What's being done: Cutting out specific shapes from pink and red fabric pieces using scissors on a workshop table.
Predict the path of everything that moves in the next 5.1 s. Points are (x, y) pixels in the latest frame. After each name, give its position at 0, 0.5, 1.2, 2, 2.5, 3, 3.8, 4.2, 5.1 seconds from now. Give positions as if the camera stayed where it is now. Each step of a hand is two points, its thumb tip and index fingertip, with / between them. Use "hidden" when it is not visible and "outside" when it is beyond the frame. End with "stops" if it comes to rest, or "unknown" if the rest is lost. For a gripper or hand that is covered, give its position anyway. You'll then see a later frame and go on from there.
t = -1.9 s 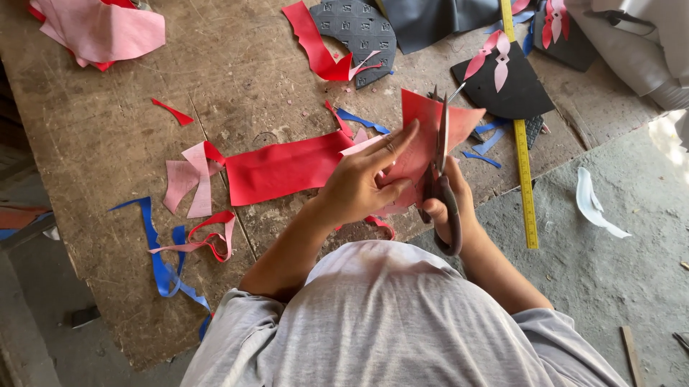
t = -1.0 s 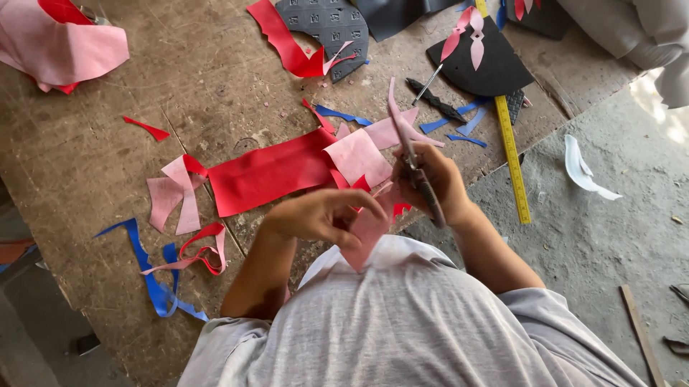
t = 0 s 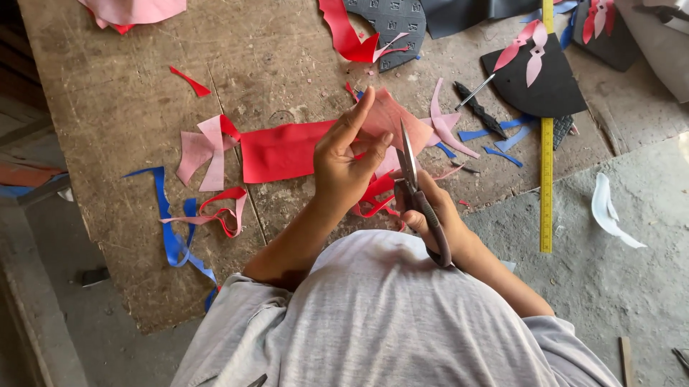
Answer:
metal scissors with dark handles: (415, 191) (417, 198) (425, 196) (425, 200) (425, 200) (434, 194) stops
pink and red fabric piece with traced outline: (392, 124) (391, 127) (402, 123) (408, 129) (390, 117) (405, 126) (408, 124) (410, 121) (415, 121)
left hand: (386, 136)/(366, 93) (383, 136)/(360, 89) (401, 156)/(391, 93) (403, 174)/(412, 98) (391, 145)/(381, 78) (415, 154)/(382, 101) (414, 142)/(396, 85) (402, 158)/(411, 89) (411, 156)/(404, 89)
right hand: (404, 219)/(392, 182) (407, 227)/(401, 207) (418, 230)/(409, 192) (414, 238)/(407, 201) (415, 234)/(408, 204) (420, 225)/(409, 190) (422, 223)/(411, 193) (421, 242)/(414, 191) (428, 235)/(406, 187)

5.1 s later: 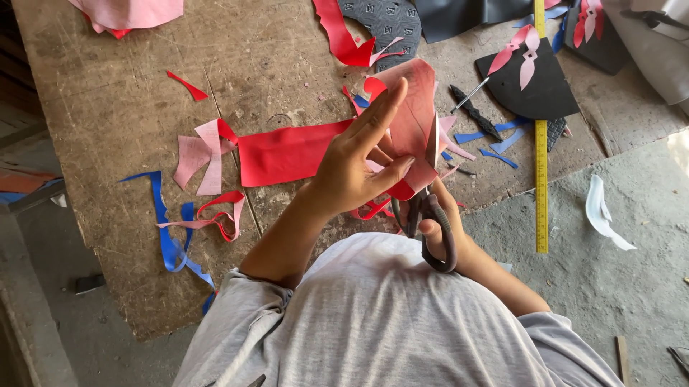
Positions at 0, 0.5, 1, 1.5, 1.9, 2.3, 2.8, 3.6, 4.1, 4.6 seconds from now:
pink and red fabric piece with traced outline: (411, 120) (411, 122) (415, 115) (415, 115) (398, 107) (393, 105) (402, 110) (412, 107) (398, 99) (403, 101)
left hand: (407, 155)/(400, 89) (402, 169)/(404, 95) (405, 171)/(402, 93) (405, 179)/(397, 88) (396, 146)/(387, 96) (395, 135)/(367, 79) (408, 149)/(385, 84) (399, 159)/(401, 91) (392, 141)/(391, 93) (400, 140)/(385, 88)
right hand: (425, 233)/(403, 187) (424, 229)/(412, 189) (418, 234)/(409, 200) (420, 232)/(415, 203) (413, 232)/(406, 198) (417, 225)/(404, 190) (418, 222)/(411, 194) (414, 229)/(409, 191) (405, 232)/(405, 199) (407, 222)/(409, 192)

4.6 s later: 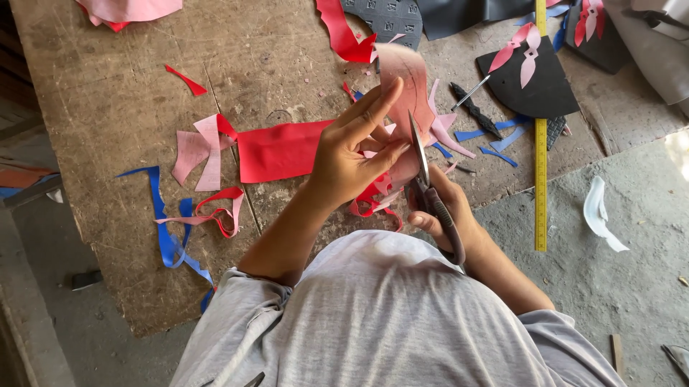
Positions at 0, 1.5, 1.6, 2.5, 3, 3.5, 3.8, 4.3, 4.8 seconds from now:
metal scissors with dark handles: (426, 187) (422, 189) (422, 191) (424, 184) (438, 181) (457, 176) (472, 158) (473, 165) (475, 165)
pink and red fabric piece with traced outline: (407, 99) (396, 93) (397, 92) (408, 112) (430, 129) (429, 149) (422, 198) (421, 182) (424, 176)
left hand: (403, 139)/(389, 86) (387, 135)/(383, 90) (384, 130)/(379, 91) (395, 142)/(389, 100) (407, 165)/(422, 127) (409, 174)/(426, 122) (424, 183)/(444, 176) (417, 183)/(422, 157) (422, 180)/(426, 169)
right hand: (409, 221)/(411, 191) (406, 226)/(404, 192) (407, 227)/(403, 192) (415, 222)/(403, 191) (422, 216)/(419, 181) (446, 197)/(432, 176) (444, 171)/(445, 148) (428, 182)/(450, 153) (426, 174)/(453, 148)

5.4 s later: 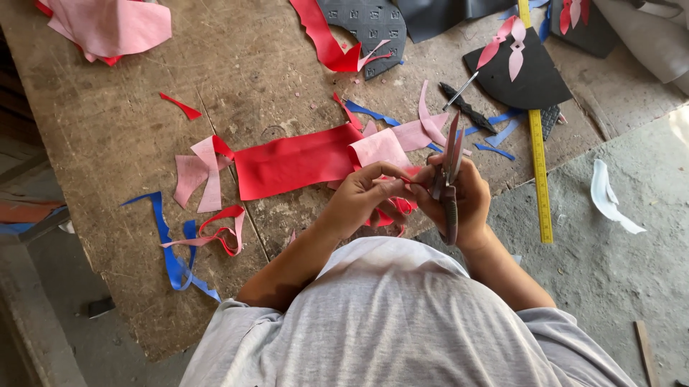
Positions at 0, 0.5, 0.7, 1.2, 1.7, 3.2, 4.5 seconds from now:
metal scissors with dark handles: (448, 177) (429, 171) (403, 188) (410, 180) (426, 174) (484, 150) (558, 167)
pink and red fabric piece with traced outline: (409, 181) (355, 130) (354, 128) (371, 120) (412, 148) (419, 147) (517, 178)
left hand: (400, 181)/(410, 179) (384, 159)/(374, 144) (388, 153)/(380, 142) (396, 140)/(377, 114) (421, 158)/(412, 145) (419, 174)/(416, 144) (515, 184)/(516, 176)
right hand: (411, 185)/(433, 161) (416, 188)/(405, 162) (391, 215)/(381, 179) (400, 204)/(394, 178) (423, 194)/(404, 177) (435, 161)/(470, 133) (522, 182)/(540, 152)

